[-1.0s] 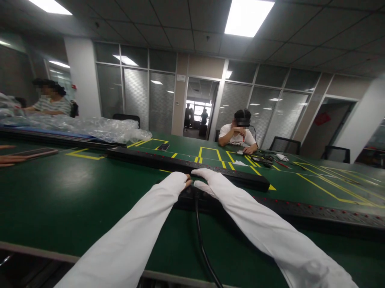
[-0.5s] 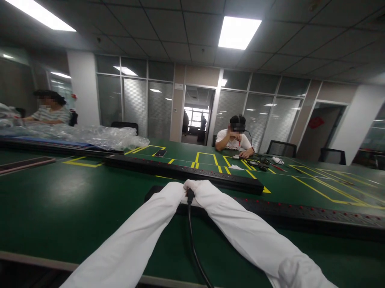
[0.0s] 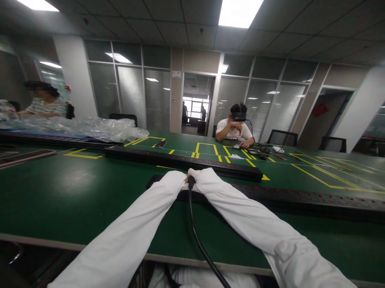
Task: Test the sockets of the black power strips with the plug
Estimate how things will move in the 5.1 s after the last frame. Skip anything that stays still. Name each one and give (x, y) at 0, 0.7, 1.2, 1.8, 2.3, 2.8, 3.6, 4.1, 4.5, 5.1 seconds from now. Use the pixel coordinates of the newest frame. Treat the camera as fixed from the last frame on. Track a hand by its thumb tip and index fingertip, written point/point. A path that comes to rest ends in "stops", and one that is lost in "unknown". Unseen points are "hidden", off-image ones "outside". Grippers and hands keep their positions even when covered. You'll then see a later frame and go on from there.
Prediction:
black plug with cord: (191, 182) (192, 180) (195, 179) (194, 182) (195, 181) (195, 181) (199, 175) (211, 172) (211, 177) (208, 182)
left hand: (193, 177)/(193, 174) (192, 179)/(191, 175) (190, 188)/(189, 181) (197, 199)/(189, 181) (198, 199)/(190, 179) (198, 199)/(190, 181) (197, 199)/(189, 183) (198, 198)/(190, 180) stops
right hand: (186, 180)/(190, 179) (186, 183)/(190, 179) (188, 183)/(191, 178) (188, 187)/(192, 179) (189, 186)/(192, 179) (189, 186)/(192, 179) (192, 179)/(193, 177) (200, 174)/(203, 174) (202, 181)/(206, 179) (202, 186)/(204, 179)

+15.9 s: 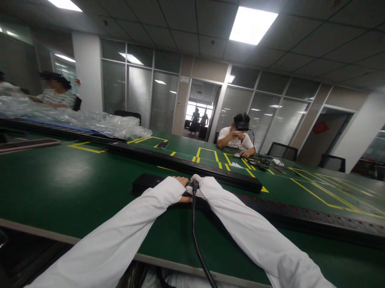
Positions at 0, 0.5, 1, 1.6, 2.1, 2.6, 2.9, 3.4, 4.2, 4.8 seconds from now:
black plug with cord: (195, 186) (196, 184) (195, 186) (195, 186) (195, 186) (195, 185) (195, 185) (195, 185) (197, 183) (215, 179)
right hand: (189, 189)/(193, 182) (189, 187)/(193, 182) (191, 185)/(193, 181) (190, 190)/(193, 182) (189, 189)/(193, 182) (189, 188)/(193, 183) (189, 188)/(193, 182) (189, 190)/(192, 183) (192, 188)/(193, 182) (205, 179)/(208, 180)

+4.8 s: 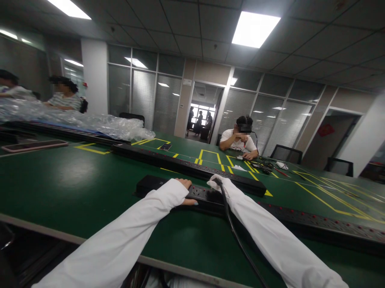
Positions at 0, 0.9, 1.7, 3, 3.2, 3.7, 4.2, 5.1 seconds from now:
black plug with cord: (218, 182) (209, 187) (204, 187) (205, 192) (205, 191) stops
left hand: (196, 203)/(191, 186) (204, 206)/(198, 189) stops
right hand: (207, 182)/(211, 182) (202, 191)/(204, 187) (198, 189)/(198, 179) (201, 193)/(201, 186) (202, 189)/(201, 187) (202, 190)/(202, 185) (202, 190)/(203, 185) (200, 193)/(203, 185)

